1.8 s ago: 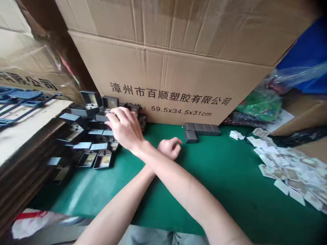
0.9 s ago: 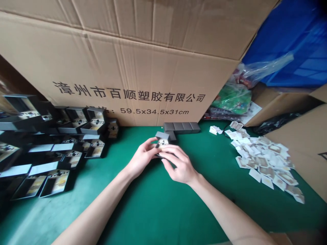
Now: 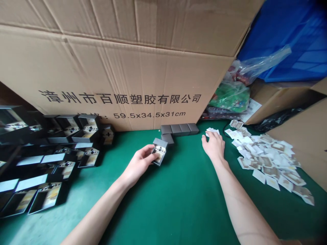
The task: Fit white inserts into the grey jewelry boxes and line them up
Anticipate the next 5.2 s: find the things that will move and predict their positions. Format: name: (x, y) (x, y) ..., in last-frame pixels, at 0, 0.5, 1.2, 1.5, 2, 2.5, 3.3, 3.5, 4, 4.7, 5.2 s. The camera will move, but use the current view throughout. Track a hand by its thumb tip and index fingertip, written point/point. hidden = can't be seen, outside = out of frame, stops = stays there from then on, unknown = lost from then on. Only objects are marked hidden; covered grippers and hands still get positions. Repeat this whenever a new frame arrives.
white insert: (209, 132) (191, 138) (158, 164) (157, 167) (159, 165) (165, 159) (163, 155) (163, 155) (163, 158) (159, 164) (162, 163)
flat white insert: (213, 131) (207, 134) (198, 140) stops
creased white insert: (217, 133) (210, 139) (208, 141) stops
left hand: (161, 153)/(160, 150) (159, 151)/(157, 150) (157, 148)/(155, 151) (153, 145)/(154, 148) (154, 147)/(157, 149) (153, 145)/(156, 144) (164, 159)/(162, 147) (165, 163)/(161, 146) (165, 163)/(162, 145) (168, 165)/(164, 156) (168, 162)/(164, 158)
right hand: (205, 136)/(205, 132) (193, 139)/(191, 132) (162, 169)/(159, 166) (161, 175)/(159, 171) (164, 163)/(161, 164) (167, 157)/(164, 150) (166, 158)/(168, 144) (165, 159)/(167, 145) (164, 159)/(165, 158) (169, 164)/(159, 162) (170, 163)/(161, 162)

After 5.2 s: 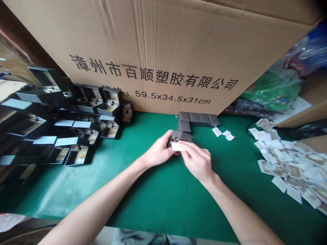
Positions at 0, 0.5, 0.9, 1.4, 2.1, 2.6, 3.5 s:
white insert: (177, 146) (178, 146) (177, 146) (175, 142) (175, 142) (175, 143) (174, 139)
left hand: (183, 147)/(180, 142) (184, 146)/(184, 140) (181, 145)/(179, 142) (181, 144)/(179, 142) (178, 145)/(179, 143) (181, 146)/(180, 143) (178, 143)/(179, 138)

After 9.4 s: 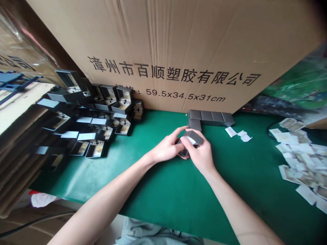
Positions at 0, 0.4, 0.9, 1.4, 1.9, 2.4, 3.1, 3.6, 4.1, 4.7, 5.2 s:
left hand: (188, 145)/(189, 128) (189, 145)/(191, 131) (189, 145)/(191, 134) (191, 147)/(193, 136) (188, 143)/(192, 141) (186, 142)/(191, 137) stops

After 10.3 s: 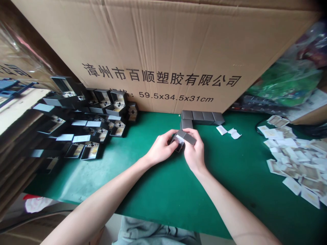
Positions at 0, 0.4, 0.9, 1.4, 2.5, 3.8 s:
right hand: (185, 137)/(184, 131) (183, 137)/(183, 130) (182, 136)/(182, 131) (179, 137)/(181, 129) stops

